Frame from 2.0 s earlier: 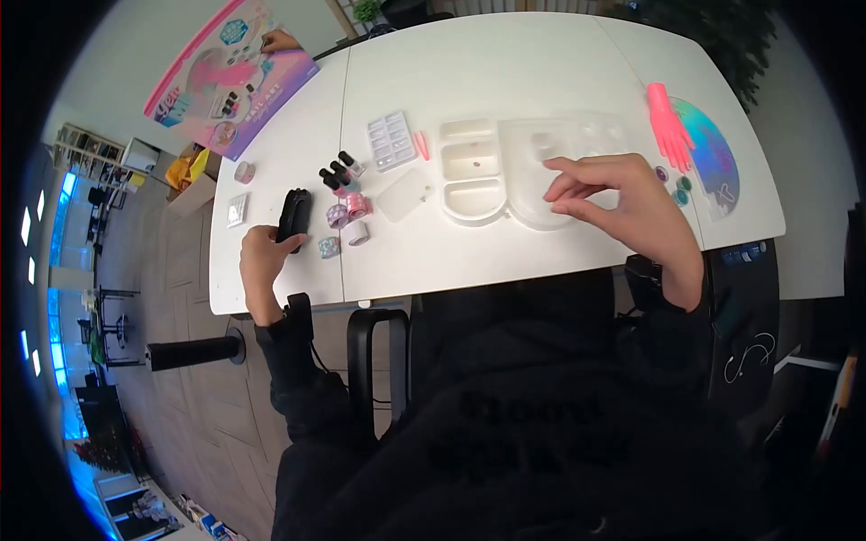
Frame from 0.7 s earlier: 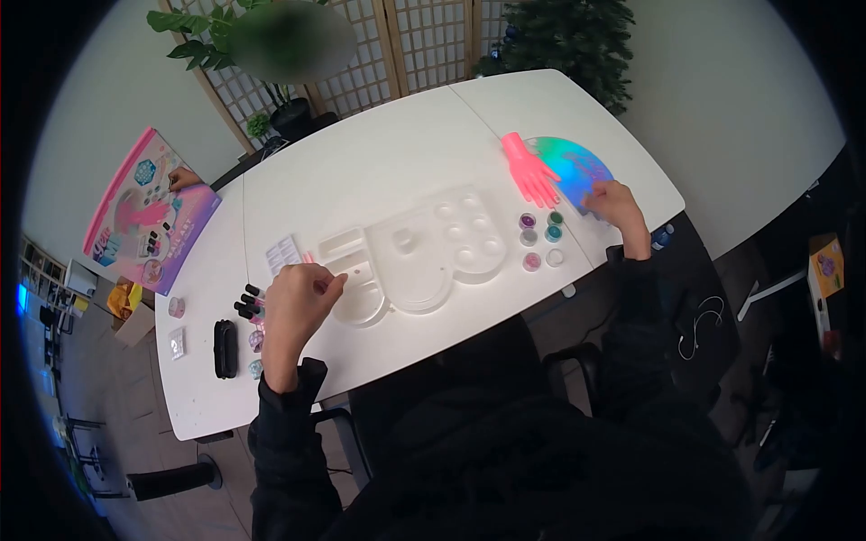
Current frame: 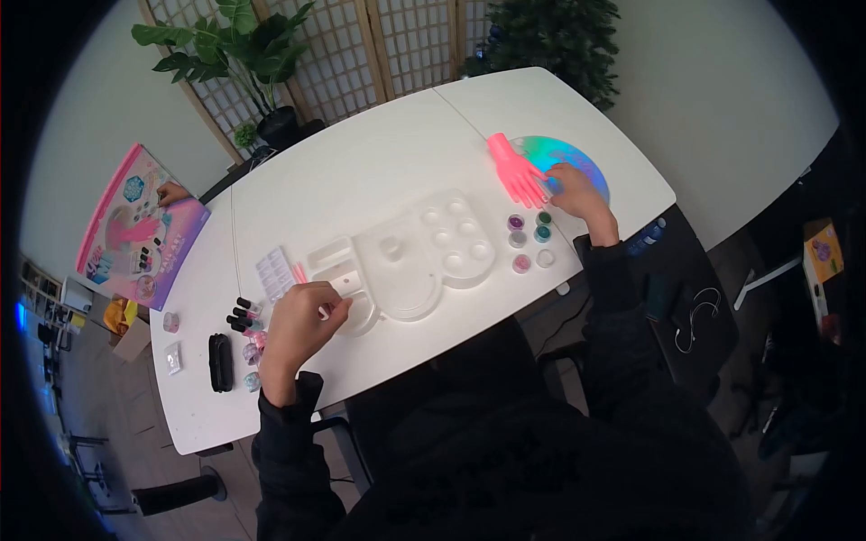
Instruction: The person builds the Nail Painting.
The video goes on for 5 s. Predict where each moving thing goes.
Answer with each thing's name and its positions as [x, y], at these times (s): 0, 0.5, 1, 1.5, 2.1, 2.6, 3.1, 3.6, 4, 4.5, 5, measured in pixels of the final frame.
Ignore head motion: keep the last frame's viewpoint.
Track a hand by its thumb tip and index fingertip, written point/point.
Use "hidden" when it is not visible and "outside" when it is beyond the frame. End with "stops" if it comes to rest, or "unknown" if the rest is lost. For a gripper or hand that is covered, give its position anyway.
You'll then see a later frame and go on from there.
holographic semicircular backdrop panel: [566, 165] [577, 176] [597, 202] [602, 187] [373, 160] [360, 174] [364, 188] [367, 193] [370, 198] [373, 196] [379, 198]
left hand: [349, 301]/[337, 309] [337, 305]/[334, 307] [333, 301]/[341, 278] [350, 297]/[364, 273] [313, 198]/[310, 175] [310, 206]/[307, 197] [313, 215]/[313, 202] [322, 230]/[322, 217] [327, 239]/[317, 230] [329, 199]/[333, 166] [321, 206]/[347, 163]
right hand: [543, 199]/[544, 172] [571, 212]/[594, 191] [594, 233]/[628, 225] [639, 200]/[653, 185] [442, 137]/[436, 92] [452, 235]/[468, 142] [456, 242]/[459, 160] [454, 241]/[443, 163] stops

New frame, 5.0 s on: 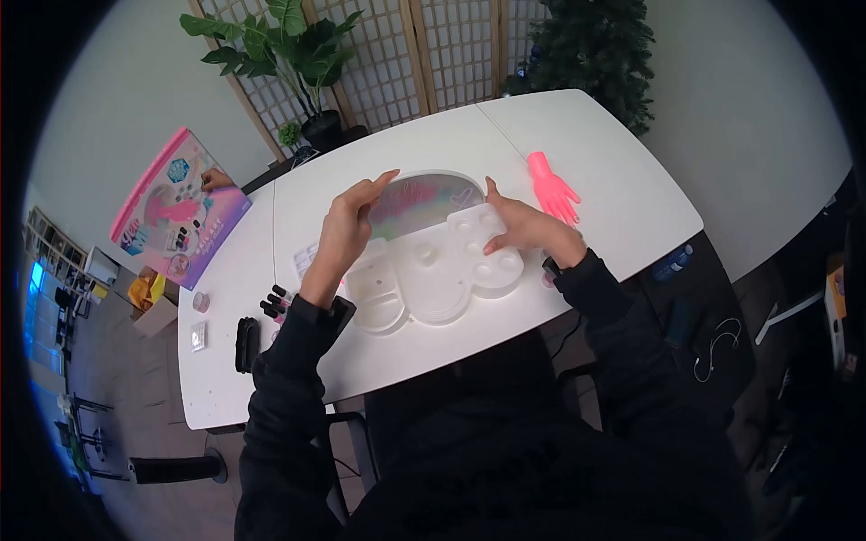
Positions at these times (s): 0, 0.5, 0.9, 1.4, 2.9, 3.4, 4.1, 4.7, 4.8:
pink practice hand: [552, 188] [546, 186] [536, 173] [423, 248] [427, 254] stops
left hand: [365, 207]/[394, 168] [371, 211]/[365, 159] [379, 225]/[385, 191] [422, 250]/[411, 222] [415, 239]/[409, 221] [416, 246]/[405, 227] [420, 248]/[410, 230] [418, 261]/[417, 249] [424, 269]/[424, 257]
right hand: [486, 252]/[486, 175] [539, 214]/[564, 181] [537, 211]/[559, 181] [435, 292]/[447, 250] [436, 270]/[441, 240] [426, 248]/[422, 243] [429, 254]/[428, 254] [432, 261]/[432, 258] [432, 263]/[432, 262]

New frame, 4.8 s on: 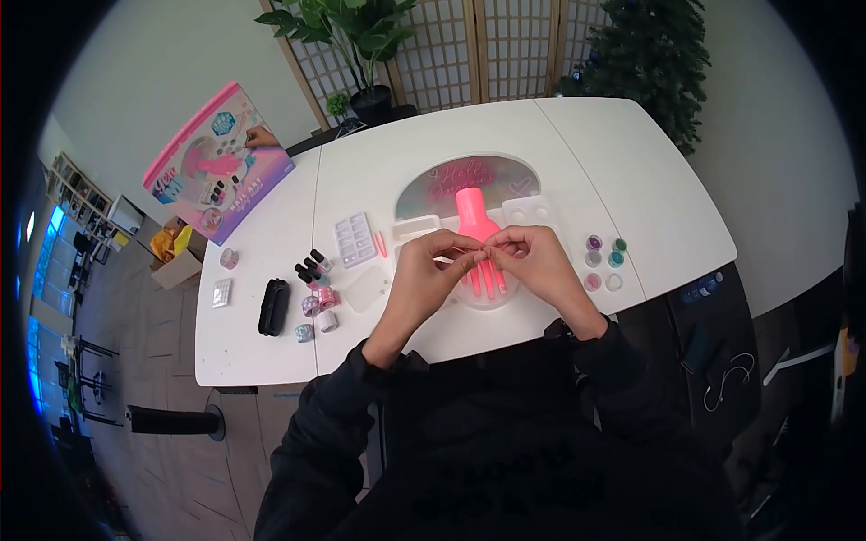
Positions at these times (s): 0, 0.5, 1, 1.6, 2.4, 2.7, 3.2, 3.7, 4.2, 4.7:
left hand: [479, 253]/[478, 241] [475, 256]/[472, 255] [476, 284]/[472, 284] [485, 291]/[481, 288] [474, 287]/[476, 288] [478, 292]/[476, 291] [483, 288]/[476, 287] [490, 286]/[482, 286] [494, 290]/[484, 285] [495, 287]/[477, 276]
right hand: [486, 248]/[485, 247] [487, 257]/[481, 261] [501, 287]/[501, 239] [503, 295]/[501, 245] [498, 296]/[501, 290] [496, 292]/[498, 289] [509, 291]/[507, 280] [507, 295]/[508, 250] stops

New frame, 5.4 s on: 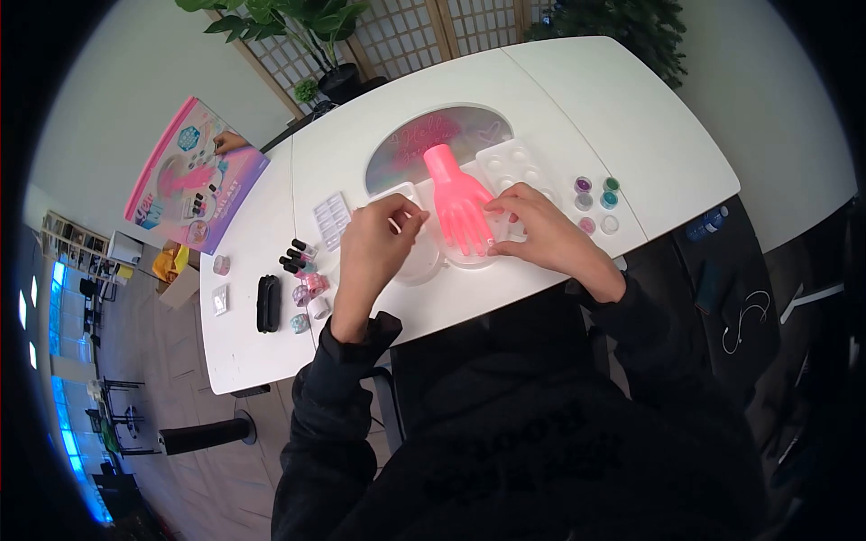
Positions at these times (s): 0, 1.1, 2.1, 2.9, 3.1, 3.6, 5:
clear compartment case of fake nails: [332, 219] [341, 213] [360, 179] [375, 184] stops
pink tweezers: [360, 221] [360, 221] [360, 221] [360, 221] [362, 215] [319, 186] [380, 202]
left hand: [422, 213]/[412, 218] [344, 232]/[330, 189] [355, 186]/[334, 149] [349, 206]/[344, 195] [362, 216]/[352, 212] [322, 191]/[317, 188] [372, 204]/[367, 198]
right hand: [494, 250]/[486, 206] [509, 238]/[496, 194] [511, 236]/[497, 192] [512, 236]/[498, 191] stops

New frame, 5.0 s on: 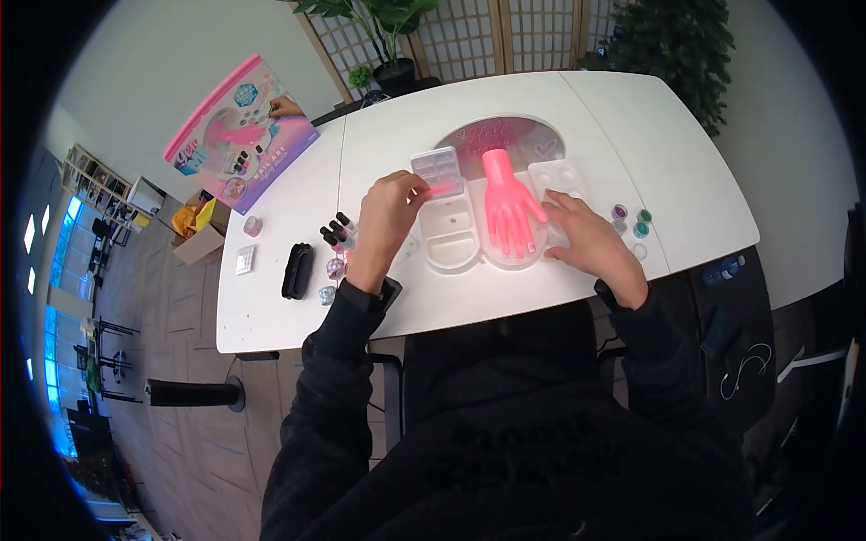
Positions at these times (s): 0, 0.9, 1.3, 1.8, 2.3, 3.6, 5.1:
small box of purple beads: [336, 268] [336, 268] [336, 268] [336, 268] [336, 268] [336, 268] [427, 224]
left hand: [427, 191]/[423, 185] [436, 208]/[443, 194] [425, 207]/[430, 196] [342, 199]/[341, 194] [325, 225]/[323, 218] [323, 253]/[318, 246] [431, 231]/[437, 211]
right hand: [552, 252]/[543, 203] [551, 252]/[545, 202] [552, 252]/[545, 203] [544, 227]/[541, 198] [530, 210]/[528, 191] [530, 217]/[530, 201] [512, 234]/[503, 220]

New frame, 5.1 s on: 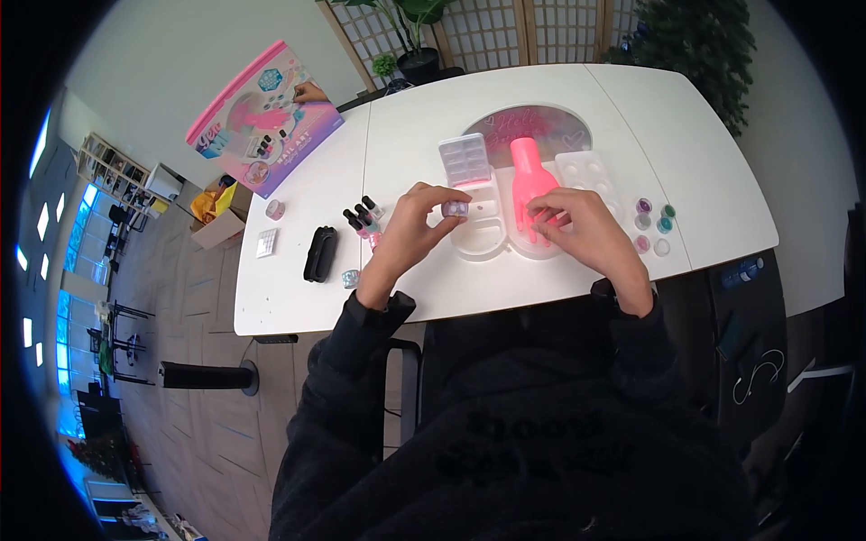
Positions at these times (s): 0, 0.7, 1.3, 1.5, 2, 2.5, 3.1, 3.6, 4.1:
small box of blue beads: [350, 279] [350, 279] [349, 275] [358, 269] [408, 256] [450, 214] [391, 217] [353, 242] [365, 247]
small box of white beads: [376, 266] [376, 266] [376, 266] [376, 264] [427, 251] [495, 220] [483, 203] stops
left hand: [458, 216]/[465, 196] [457, 214]/[456, 201] [362, 281]/[353, 258] [375, 280]/[364, 259] [424, 265]/[423, 240] [461, 226]/[465, 200] [405, 216]/[407, 201] [362, 243]/[360, 225] [374, 249]/[374, 229]
right hand: [540, 222]/[530, 207] [544, 222]/[533, 206] [534, 224]/[527, 209] [531, 225]/[524, 210] [488, 249]/[480, 218] [486, 232]/[484, 204] [484, 205]/[481, 190] [487, 206]/[485, 207] [482, 210]/[476, 206]

